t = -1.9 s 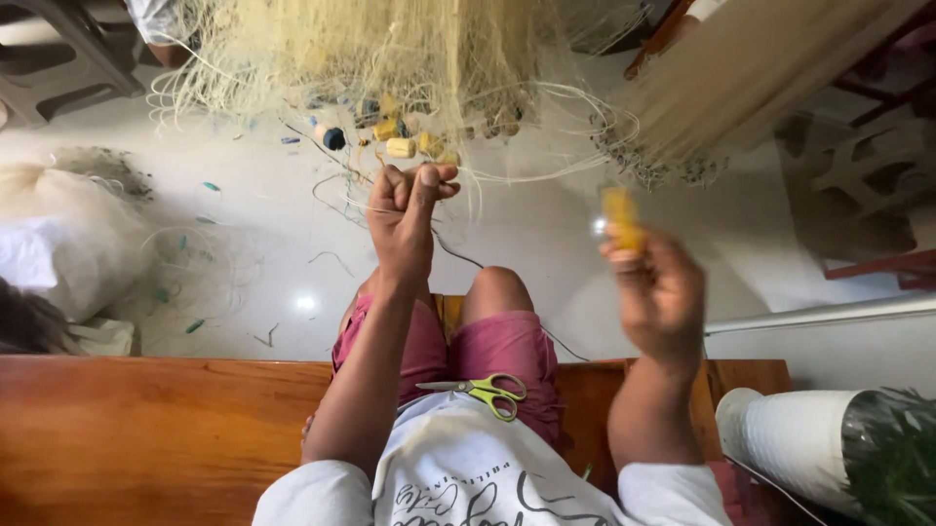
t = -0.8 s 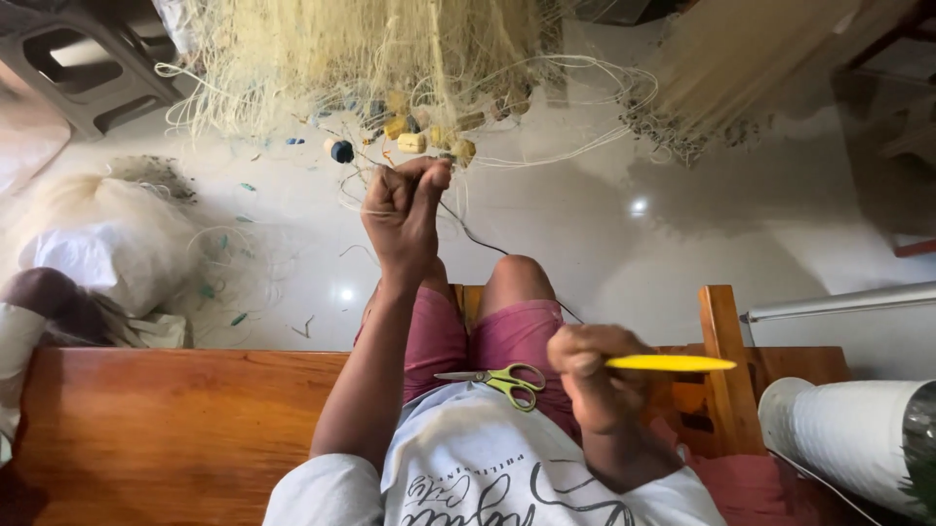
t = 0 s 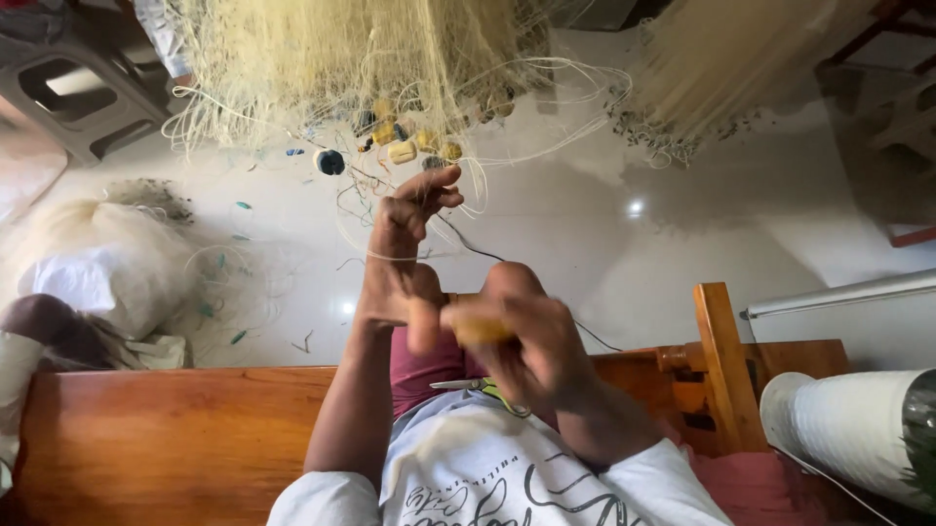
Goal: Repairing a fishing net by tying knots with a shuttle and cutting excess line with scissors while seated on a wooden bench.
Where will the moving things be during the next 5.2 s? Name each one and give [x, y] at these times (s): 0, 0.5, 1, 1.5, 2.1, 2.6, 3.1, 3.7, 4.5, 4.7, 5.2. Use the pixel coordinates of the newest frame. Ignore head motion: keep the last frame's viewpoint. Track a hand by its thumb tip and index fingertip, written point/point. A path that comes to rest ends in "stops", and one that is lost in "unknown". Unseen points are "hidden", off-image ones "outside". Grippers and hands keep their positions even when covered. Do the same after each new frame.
yellow netting shuttle: [480, 327] [420, 236] [401, 241] [391, 240] [387, 247] [386, 248] [386, 245] [387, 238] [592, 220] [645, 170] [812, 198]
green-handled scissors: [486, 387] [486, 387] [492, 388] [517, 363] [528, 166] [501, 174] [509, 166] [496, 394] stops
pale yellow fishing net with float line: [373, 67] [380, 66] [369, 70] [342, 77] [327, 78] [320, 83] [346, 71] [358, 70] [376, 45] [391, 46] [395, 45]
left hand: [432, 313]/[426, 236] [420, 210]/[423, 214] [365, 197]/[381, 205] [353, 200]/[371, 207] [349, 205]/[371, 212] [350, 204]/[371, 210] [355, 198]/[376, 208] [361, 192]/[373, 198] [552, 181]/[572, 163] [595, 184]/[626, 160] [475, 134]/[485, 122]
right hand: [463, 322]/[452, 309] [458, 270]/[445, 227] [515, 389]/[508, 376] [540, 375]/[524, 359] [543, 184]/[544, 143] [519, 186]/[510, 144] [527, 184]/[522, 142] [518, 400]/[505, 388] [599, 238]/[553, 221] [634, 185]/[603, 162] [753, 175]/[738, 156]

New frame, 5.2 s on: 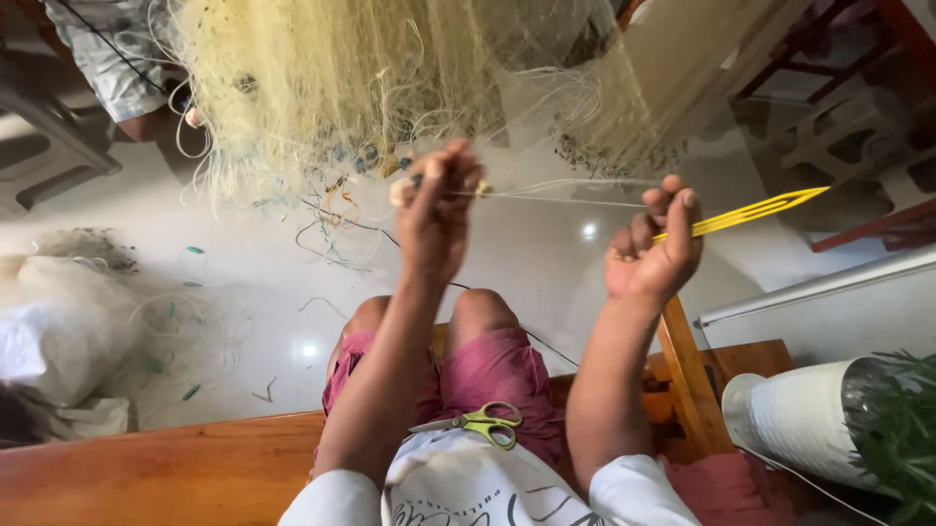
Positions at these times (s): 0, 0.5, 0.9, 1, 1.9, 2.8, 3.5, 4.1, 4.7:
yellow netting shuttle: [739, 215] [746, 208] [742, 191] [715, 172] [727, 206] [652, 182] [748, 213] [691, 214] [721, 221]
pale yellow fishing net with float line: [358, 94] [365, 95] [366, 102] [366, 104] [384, 80] [363, 95] [386, 78] [353, 92] [370, 116]
left hand: [439, 172]/[448, 160] [449, 241]/[421, 227] [468, 256]/[432, 240] [485, 262]/[452, 247] [351, 176]/[349, 165] [468, 283]/[479, 270] [336, 127]/[349, 108] [324, 277]/[335, 258] [375, 337]/[361, 324]
right hand: [688, 197]/[674, 181] [697, 189]/[684, 181] [697, 175]/[684, 167] [659, 168]/[647, 164] [654, 197]/[638, 187] [618, 184]/[594, 192] [690, 195]/[674, 173] [651, 198]/[636, 189] [681, 203]/[665, 196]

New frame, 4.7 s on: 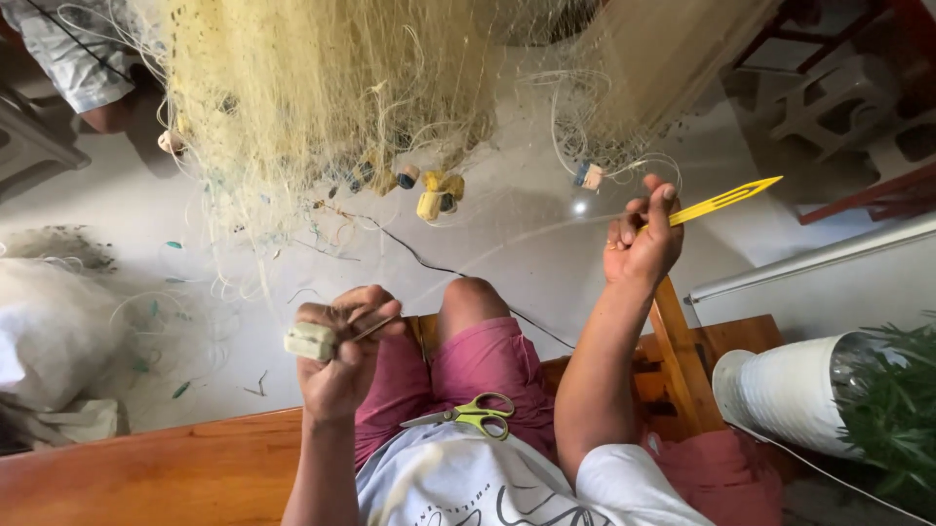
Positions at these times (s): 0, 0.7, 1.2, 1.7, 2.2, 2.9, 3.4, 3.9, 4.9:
yellow netting shuttle: [709, 205] [612, 191] [654, 176] [657, 192] [559, 244] [707, 196] [689, 193] [662, 212] [672, 209]
pale yellow fishing net with float line: [336, 102] [337, 82] [342, 72] [357, 96] [329, 111] [322, 70] [346, 64] [351, 82] [311, 117]
left hand: [352, 339]/[337, 325] [481, 240]/[465, 209] [350, 192]/[353, 189] [341, 262]/[343, 249] [505, 260]/[508, 252] [330, 154]/[330, 152] [352, 229]/[347, 221] [367, 268]/[361, 264] [372, 315]/[357, 308]
right hand: [669, 186]/[652, 179] [556, 195]/[528, 184] [605, 171]/[584, 164] [616, 185]/[598, 177] [568, 251]/[498, 238] [651, 183]/[630, 163] [641, 181]/[623, 167] [619, 200]/[605, 192] [628, 198]/[611, 191]

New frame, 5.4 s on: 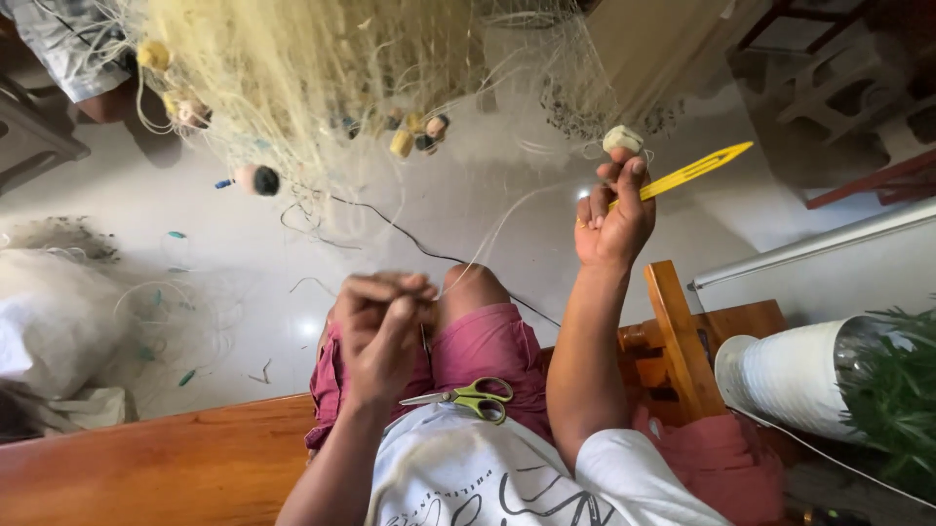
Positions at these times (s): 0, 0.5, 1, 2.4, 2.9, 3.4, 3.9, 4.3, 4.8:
yellow netting shuttle: [683, 175] [620, 178] [702, 189] [704, 184] [588, 202] [725, 184] [711, 181] [678, 194] [682, 188]
pale yellow fishing net with float line: [314, 88] [353, 71] [358, 59] [336, 98] [346, 82] [376, 57] [366, 74] [342, 85] [330, 112]
left hand: [404, 299]/[394, 299] [555, 225]/[547, 217] [462, 115]/[471, 105] [428, 254]/[413, 242] [507, 235]/[491, 219] [443, 110]/[447, 98] [372, 235]/[378, 214] [351, 267]/[357, 249] [383, 295]/[394, 276]
right hand: [639, 160]/[618, 152] [647, 189]/[544, 170] [644, 176]/[621, 167] [658, 171]/[639, 163] [619, 217]/[529, 202] [665, 172]/[632, 160] [656, 169]/[625, 171] [628, 185]/[601, 191] [635, 178]/[608, 183]

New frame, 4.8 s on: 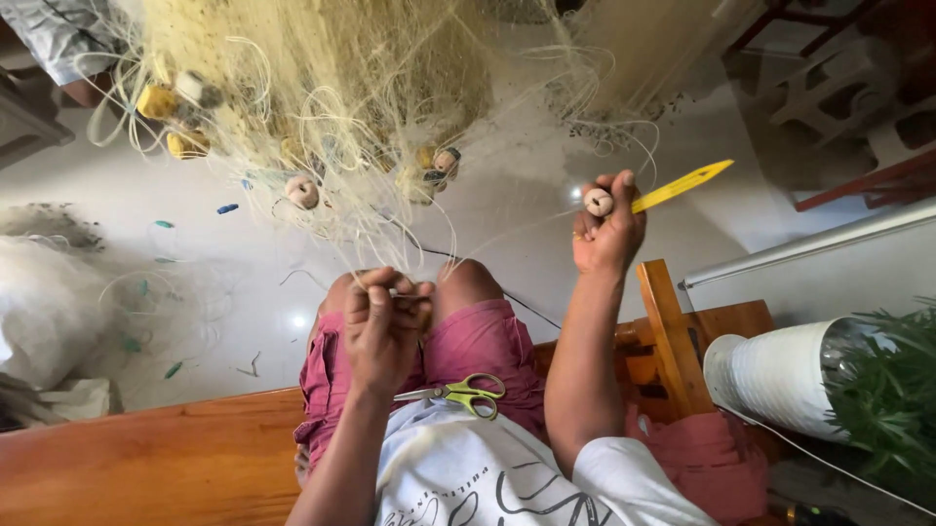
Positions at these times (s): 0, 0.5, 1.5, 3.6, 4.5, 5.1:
yellow netting shuttle: [676, 187] [644, 177] [781, 183] [800, 209] [652, 188] [658, 194]
pale yellow fishing net with float line: [322, 102] [316, 83] [361, 42] [335, 89] [344, 103] [307, 78]
left hand: [374, 291]/[385, 271] [379, 298]/[385, 265] [377, 114]/[376, 121] unknown
right hand: [629, 176]/[602, 181] [601, 168]/[573, 173] [729, 154]/[702, 143] [720, 179]/[687, 168] [606, 175]/[584, 172] [598, 185]/[578, 177]

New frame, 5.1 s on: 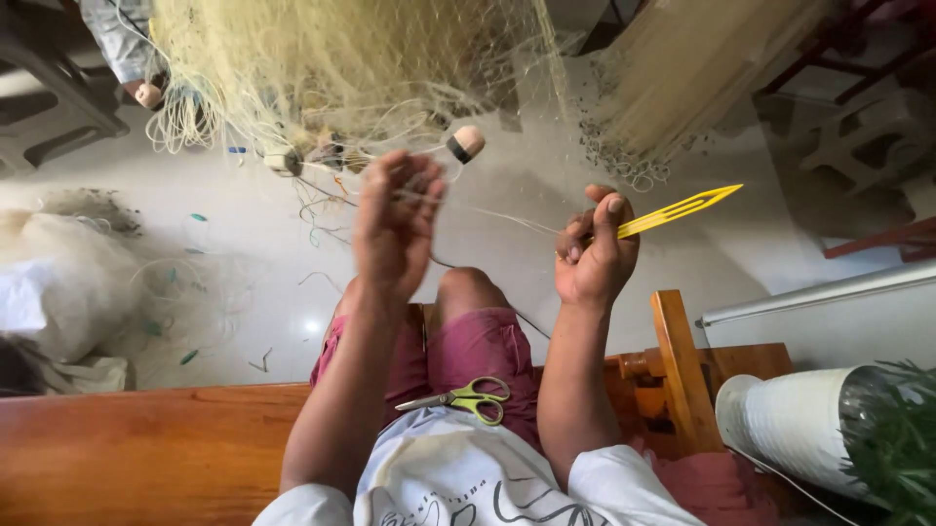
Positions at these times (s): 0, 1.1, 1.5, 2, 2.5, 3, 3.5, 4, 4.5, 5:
yellow netting shuttle: [673, 212] [456, 379] [464, 386] [496, 352] [502, 339] [498, 309] [512, 294] [490, 279] [481, 274] [489, 278]
green-handled scissors: [462, 399] [460, 394] [464, 395] [473, 371] [465, 363] [451, 321] [464, 300] [454, 270] [448, 260] [458, 263]
pale yellow fishing net with float line: [351, 80] [348, 84] [350, 96] [323, 108] [315, 119] [310, 141] [324, 152] [336, 149] [334, 151] [331, 156]
left hand: [380, 179]/[400, 158] [323, 252]/[339, 235] [324, 256]/[346, 247] [320, 273]/[326, 274] [375, 259]/[354, 269] [387, 264]/[355, 281] [392, 269]/[364, 279] [394, 270]/[368, 288] [397, 276]/[370, 293] [400, 280]/[367, 294]
right hand: [615, 200]/[596, 191] [485, 398]/[466, 381] [494, 405]/[476, 380] [488, 385]/[471, 355] [468, 388]/[457, 340] [470, 346]/[458, 304] [479, 330]/[477, 284] [488, 293]/[478, 252] [504, 275]/[471, 239] [521, 270]/[480, 241]

